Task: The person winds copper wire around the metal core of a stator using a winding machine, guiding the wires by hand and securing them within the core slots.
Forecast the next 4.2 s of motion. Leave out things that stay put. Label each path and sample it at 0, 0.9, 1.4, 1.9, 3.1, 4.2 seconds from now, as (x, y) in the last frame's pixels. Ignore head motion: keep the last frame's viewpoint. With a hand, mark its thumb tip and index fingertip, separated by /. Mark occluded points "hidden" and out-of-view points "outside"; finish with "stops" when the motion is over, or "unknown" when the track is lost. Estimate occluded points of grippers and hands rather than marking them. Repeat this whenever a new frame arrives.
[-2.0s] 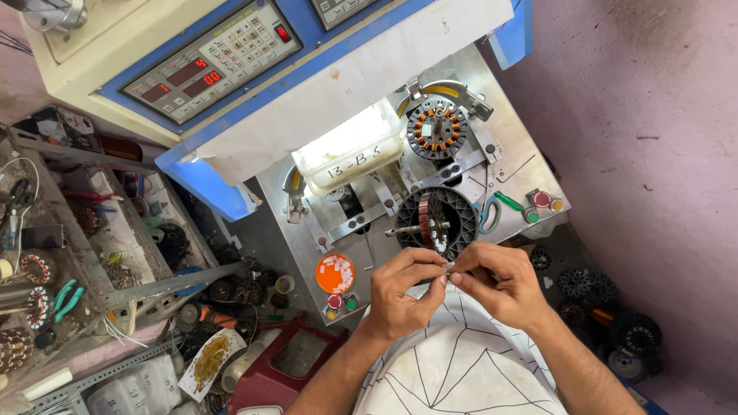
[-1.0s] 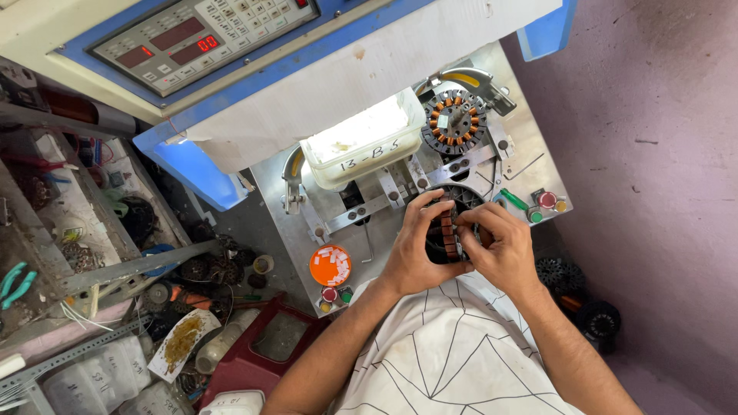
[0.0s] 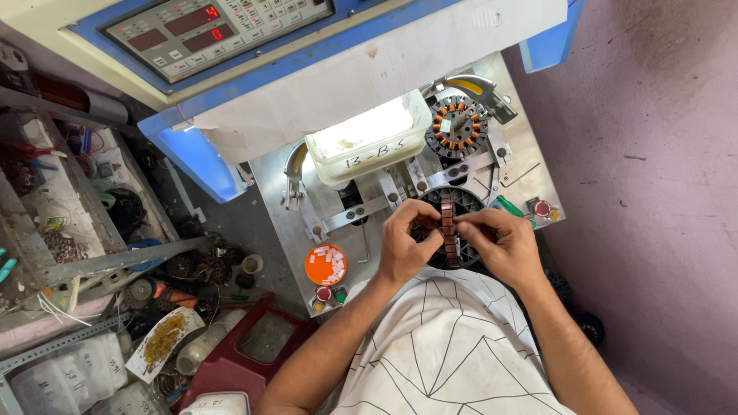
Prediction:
white insulation paper piece: hidden (456, 238) (463, 240) (459, 242) (476, 233) (476, 216)
left hand: (438, 229)/(436, 219) (449, 234)/(450, 224) (461, 247)/(456, 241) (454, 248)/(452, 245) (475, 237)/(469, 226) (472, 256)/(462, 197)
right hand: (460, 227)/(459, 218) (465, 247)/(465, 239) (464, 249)/(472, 247) (461, 250)/(463, 232) (496, 234)/(485, 220) (482, 222)/(484, 209)

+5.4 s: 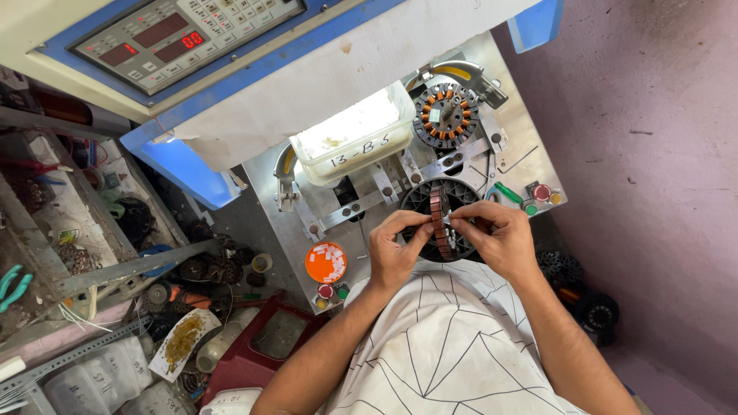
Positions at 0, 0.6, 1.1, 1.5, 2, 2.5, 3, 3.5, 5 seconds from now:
unwound stator core with shaft: (441, 222) (441, 208) (441, 208) (441, 208) (441, 208) (441, 208) (441, 208) (440, 226) (438, 221)
white insulation paper piece: hidden hidden hidden (458, 237) (463, 239) (463, 240) (455, 227) (446, 220) (444, 220)
left hand: (432, 226)/(430, 219) (443, 237)/(444, 219) (482, 265)/(489, 257) (454, 228)/(448, 221) (460, 239)/(454, 235) (456, 252)/(457, 245) (454, 245)/(447, 221) (464, 258)/(438, 198) (427, 224)/(428, 217)
right hand: (454, 224)/(455, 215) (509, 189)/(459, 205) (511, 195)/(454, 208) (470, 244)/(484, 218) (471, 238)/(474, 232) (470, 249)/(472, 243) (462, 234)/(463, 219) (454, 222)/(456, 213) (450, 225)/(452, 215)

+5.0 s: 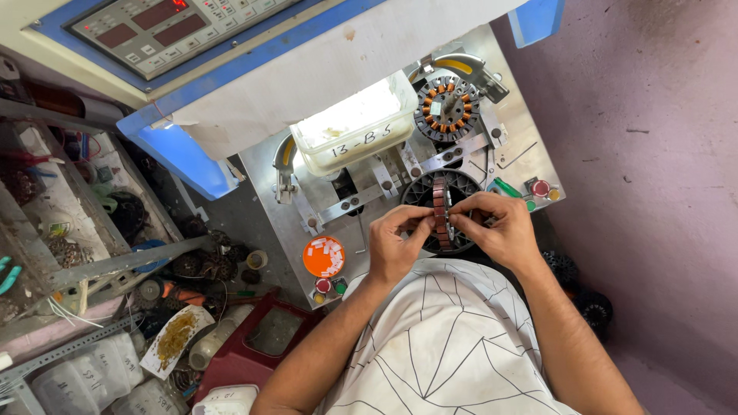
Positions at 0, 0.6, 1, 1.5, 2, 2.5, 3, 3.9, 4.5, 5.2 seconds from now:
white insulation paper piece: hidden hidden hidden hidden (472, 248) (466, 239) (465, 214) (461, 212) (459, 211) hidden
stack of white insulation papers: hidden hidden (484, 242) (487, 264) hidden hidden hidden hidden hidden hidden
left hand: (431, 218)/(432, 211) (431, 220)/(430, 214) (443, 228)/(445, 216) (478, 261)/(475, 253) (466, 251)/(464, 243) (467, 248)/(464, 241) (471, 243)/(460, 201) (466, 257)/(454, 186) (440, 216)/(442, 210) (436, 219)/(440, 213)
right hand: (454, 220)/(456, 210) (456, 219)/(455, 212) (492, 199)/(471, 198) (504, 220)/(463, 228) (478, 249)/(477, 244) (471, 252)/(475, 246) (473, 221)/(477, 208) (467, 220)/(463, 209) (466, 216)/(465, 209) (459, 218)/(461, 214)

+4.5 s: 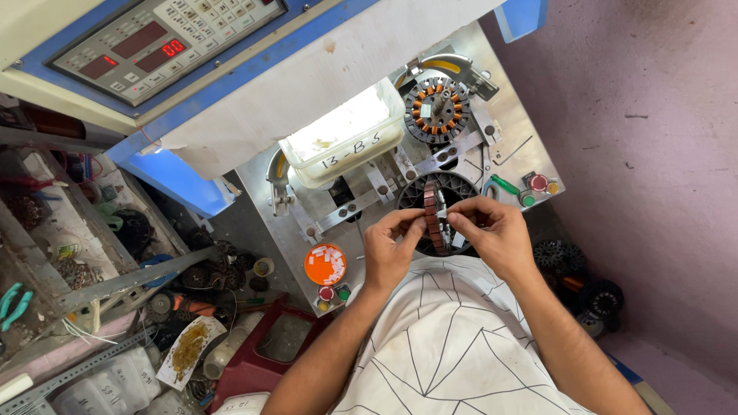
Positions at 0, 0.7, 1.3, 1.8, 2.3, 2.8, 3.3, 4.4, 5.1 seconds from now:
white insulation paper piece: hidden hidden hidden (469, 237) (465, 237) (465, 239) (455, 225) (442, 214) hidden
left hand: (424, 220)/(426, 213) (420, 223)/(424, 217) (414, 229)/(414, 215) (467, 246)/(464, 230) (459, 240)/(454, 235) (456, 247)/(454, 240) (454, 246)/(446, 220) (464, 264)/(434, 190) (416, 223)/(414, 216)
right hand: (450, 218)/(450, 211) (443, 221)/(445, 217) (458, 242)/(463, 224) (477, 241)/(477, 234) (477, 240)/(475, 230) (472, 247)/(474, 241) (463, 232)/(463, 216) (450, 220)/(450, 210) (443, 222)/(442, 212)

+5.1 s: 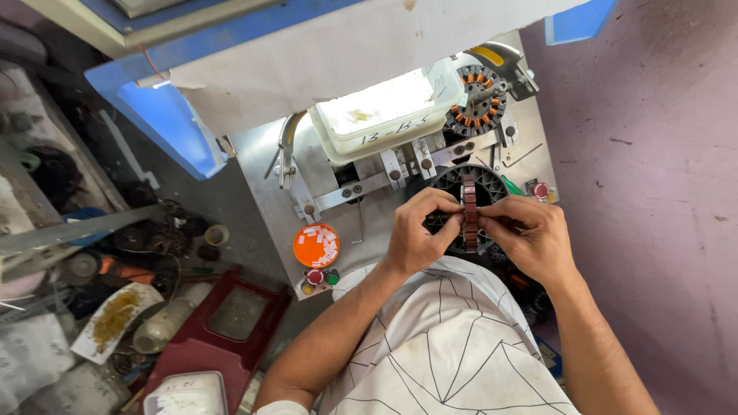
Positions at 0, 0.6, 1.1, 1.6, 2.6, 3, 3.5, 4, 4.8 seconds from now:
white insulation paper piece: hidden hidden hidden (528, 260) (503, 253) (512, 253) (511, 264) (498, 212) (484, 217)
left hand: (456, 218)/(456, 210) (497, 280)/(495, 269) (536, 293)/(541, 280) (525, 248)/(517, 244) (506, 263)/(501, 251) (509, 262)/(511, 251) (508, 267)/(513, 262) (503, 261)/(493, 186) (469, 228)/(458, 194)
right hand: (483, 220)/(484, 210) (548, 211)/(483, 211) (558, 217)/(492, 228) (545, 266)/(559, 227) (505, 255)/(504, 245) (514, 263)/(518, 257) (509, 262)/(518, 262) (504, 222)/(509, 204) (492, 228)/(496, 198)

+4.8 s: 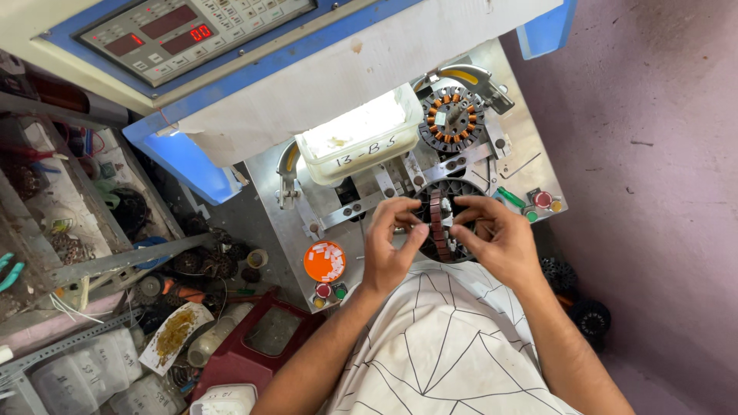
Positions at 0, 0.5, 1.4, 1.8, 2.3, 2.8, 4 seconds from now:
unwound stator core with shaft: (439, 225) (438, 230) (435, 216) (435, 216) (435, 216) (439, 223) (302, 256)
white insulation paper piece: hidden hidden (447, 247) (451, 247) (454, 216) (447, 215) hidden
left hand: (429, 231)/(418, 202) (426, 230)/(424, 222) (438, 243)/(440, 238) (442, 253)/(441, 246) (457, 241)/(439, 206) (463, 268)/(440, 187) (301, 279)/(277, 223)
right hand: (456, 231)/(458, 204) (450, 221)/(450, 210) (461, 250)/(463, 239) (456, 251)/(464, 245) (464, 224)/(463, 209) (454, 216)/(452, 206) (503, 228)/(497, 215)

